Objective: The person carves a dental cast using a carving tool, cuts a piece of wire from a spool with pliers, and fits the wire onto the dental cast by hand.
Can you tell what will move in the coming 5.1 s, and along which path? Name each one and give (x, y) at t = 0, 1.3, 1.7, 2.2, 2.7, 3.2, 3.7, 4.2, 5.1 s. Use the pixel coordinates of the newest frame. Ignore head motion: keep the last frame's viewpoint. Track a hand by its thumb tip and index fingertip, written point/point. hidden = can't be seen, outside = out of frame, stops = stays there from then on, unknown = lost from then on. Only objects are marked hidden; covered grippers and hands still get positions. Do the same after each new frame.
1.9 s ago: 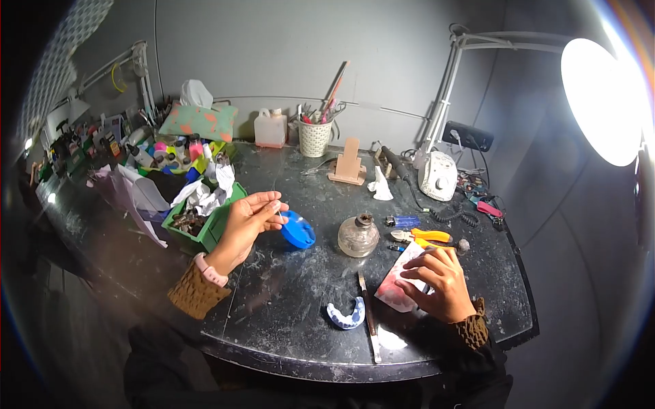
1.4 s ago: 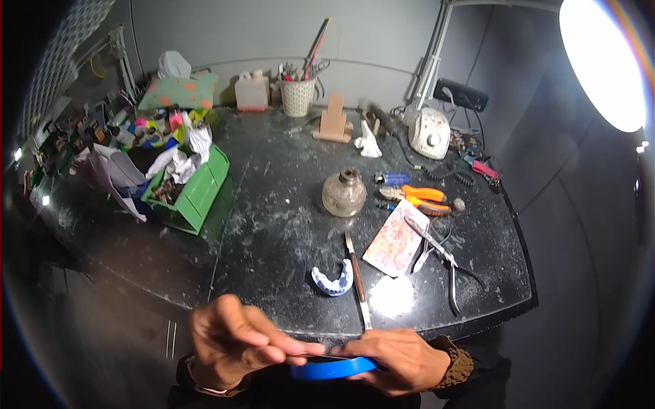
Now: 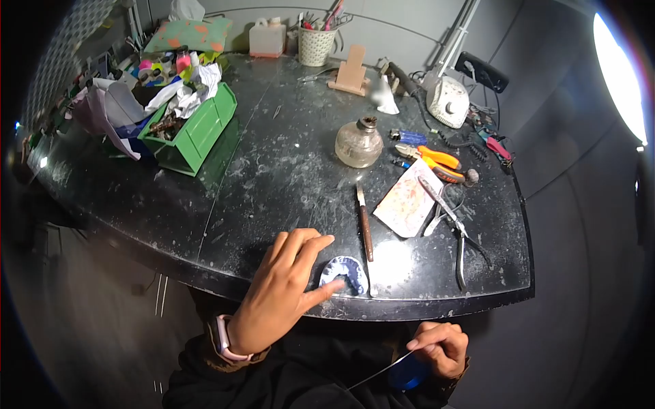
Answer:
blue wire spool: (407, 373) (401, 340) (396, 351) (374, 359) (354, 361) (351, 356) stops
thin piece of metal wire: (381, 372) (371, 257) (359, 228) (355, 257) (346, 266) stops
left hand: (342, 285)/(332, 245) (321, 248)/(317, 240) (321, 240)/(309, 246) (314, 292)/(314, 268) (318, 305)/(316, 282) (315, 303)/(316, 289) (312, 305)/(318, 289) stops
right hand: (418, 343)/(410, 341) (412, 294)/(416, 287) (401, 294)/(408, 288) (388, 310)/(392, 300) (369, 323)/(375, 307) (367, 322)/(369, 302) stops

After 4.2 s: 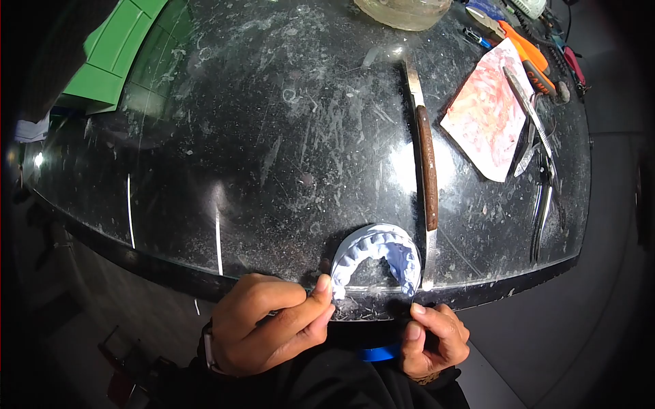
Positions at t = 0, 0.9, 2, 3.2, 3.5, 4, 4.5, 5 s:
blue wire spool: (379, 354) (379, 354) (379, 356) (382, 362) (381, 360) (396, 385) (424, 375) (399, 369)
thin piece of metal wire: (377, 230) (377, 231) (378, 233) (378, 232) (378, 230) (345, 338) (452, 248) (391, 244)
left hand: (323, 304)/(331, 291) (326, 308)/(331, 295) (323, 306)/(332, 298) (323, 307)/(328, 298) (326, 310)/(325, 298) (247, 318)/(243, 314) (339, 301)/(360, 291) (313, 320)/(313, 297)
right hand: (404, 320)/(412, 302) (405, 319)/(413, 300) (404, 321)/(412, 301) (406, 319)/(417, 299) (409, 317)/(424, 295) (423, 358)/(427, 339) (466, 335)/(482, 306) (439, 329)/(442, 298)

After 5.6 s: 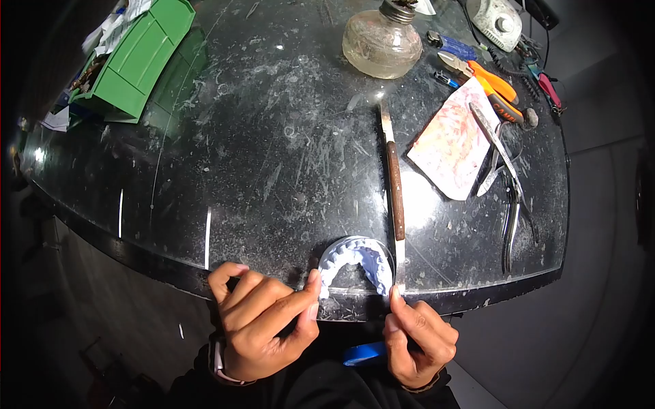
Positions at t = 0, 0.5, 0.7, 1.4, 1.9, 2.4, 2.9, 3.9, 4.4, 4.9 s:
blue wire spool: (365, 354) (372, 359) (383, 381) (366, 367) (349, 346) (343, 339) stops
thin piece of metal wire: (356, 238) (341, 298) (351, 314) (373, 254) (355, 242) (354, 250) (355, 242) stops
left hand: (311, 302)/(317, 285) (260, 308)/(268, 296) (253, 309)/(268, 301) (311, 314)/(309, 303) (318, 306)/(315, 290) (313, 302)/(310, 281) (309, 296)/(309, 273) stops
right hand: (398, 320)/(394, 288) (405, 334)/(408, 319) (419, 341)/(423, 328) (417, 314)/(425, 296) (396, 312)/(403, 284) (391, 310)/(397, 277) (383, 310)/(392, 278) (381, 312)/(388, 283) stops

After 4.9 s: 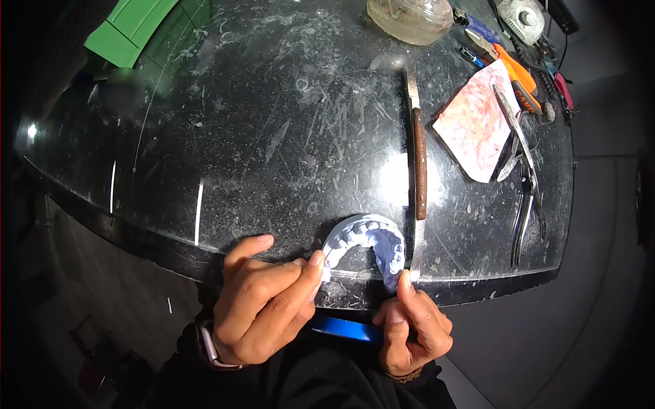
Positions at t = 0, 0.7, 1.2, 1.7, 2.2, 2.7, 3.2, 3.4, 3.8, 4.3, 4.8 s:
blue wire spool: (348, 328) (370, 358) (356, 352) (344, 346) (334, 341) (336, 324) (345, 310) (353, 310) (380, 308) (389, 299) hidden
orange-handled cutting pliers: (510, 67) (510, 67) (510, 67) (510, 67) (510, 66) (549, 65) (457, 382) (383, 344) (379, 337) (389, 329) (388, 312)
thin piece of metal wire: (366, 222) (352, 327) hidden hidden hidden hidden hidden (335, 318) hidden hidden hidden
left hand: (307, 279)/(319, 257) (269, 318)/(270, 309) (318, 380)/(323, 364) (336, 383)/(336, 377) (307, 369)/(301, 368) (308, 351)/(299, 351) (314, 331)/(311, 330) (324, 327)/(322, 324) (354, 330)/(351, 324) (372, 325)/(373, 316) (365, 308)/(360, 305)
right hand: (390, 303)/(401, 271) (415, 339)/(422, 324) (339, 381)/(321, 370) (364, 383)/(352, 375) (532, 94)/(533, 83) (566, 100)/(564, 84) (446, 402)/(446, 373) (375, 356)/(372, 338) (366, 348)/(367, 326) (376, 333)/(386, 315) (382, 318)/(386, 308)

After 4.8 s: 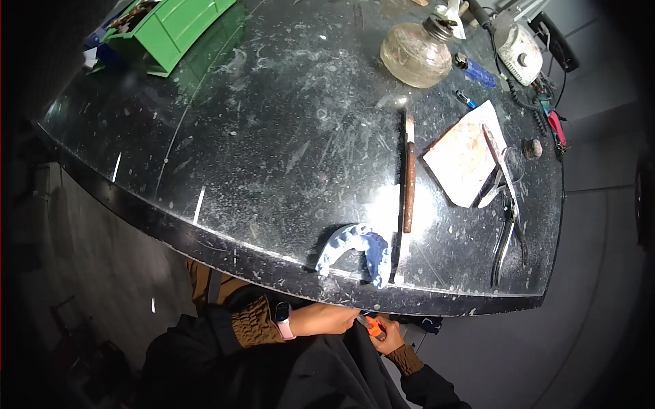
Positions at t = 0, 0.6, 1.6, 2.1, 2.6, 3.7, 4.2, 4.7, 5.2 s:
blue wire spool: hidden hidden (382, 379) outside outside (330, 79) stops
orange-handled cutting pliers: (374, 327) (374, 331) (489, 239) (489, 231) (488, 230) (492, 235) stops
thin piece of metal wire: hidden hidden hidden hidden (158, 156) hidden (308, 379) (336, 379) (331, 369)
left hand: (352, 319)/(348, 317) (342, 303)/(345, 292) outside/(336, 405) (126, 23)/outside (227, 31)/(226, 27) outside (287, 386)/(281, 381) (328, 390)/(307, 390) (330, 372)/(303, 372)
right hand: (367, 333)/(371, 325) (365, 333)/(364, 321) (477, 261)/(500, 254) (482, 255)/(508, 242) (483, 258)/(502, 247) outside/(326, 324) (347, 385)/(351, 382) (329, 388)/(368, 389) (327, 373)/(355, 379)

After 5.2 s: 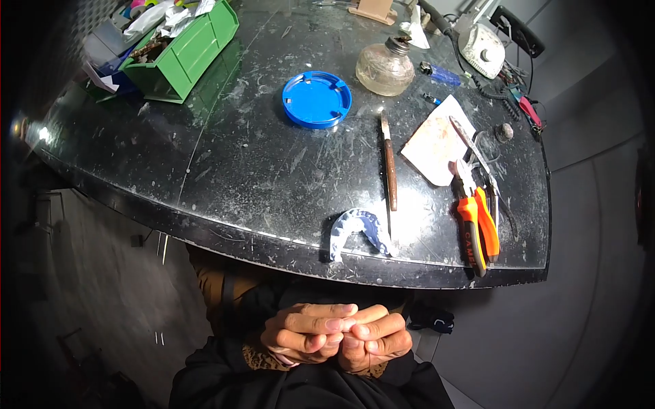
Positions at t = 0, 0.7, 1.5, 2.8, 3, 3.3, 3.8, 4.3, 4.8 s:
pale blue dental cast: (358, 224) (358, 224) (358, 224) (306, 68) (373, 90) (378, 137) (375, 161) stops
thin piece of metal wire: (341, 328) (332, 313) hidden (436, 135) (464, 136) (419, 139) (396, 146) (390, 143) (390, 140)
left hand: (342, 338)/(317, 340) (321, 326)/(301, 329) (327, 368)/(331, 364) (288, 29)/(330, 38) (347, 52)/(374, 57) (383, 135)/(383, 99) (379, 143)/(389, 129) (380, 164)/(395, 139) (376, 164)/(388, 143)
right hand: (339, 338)/(366, 344) (333, 334)/(378, 316) (339, 362)/(342, 325) (419, 158)/(419, 116) (426, 169)/(450, 104) (402, 168)/(415, 99) (394, 172)/(392, 117) (385, 169)/(392, 110) (389, 164)/(395, 111)

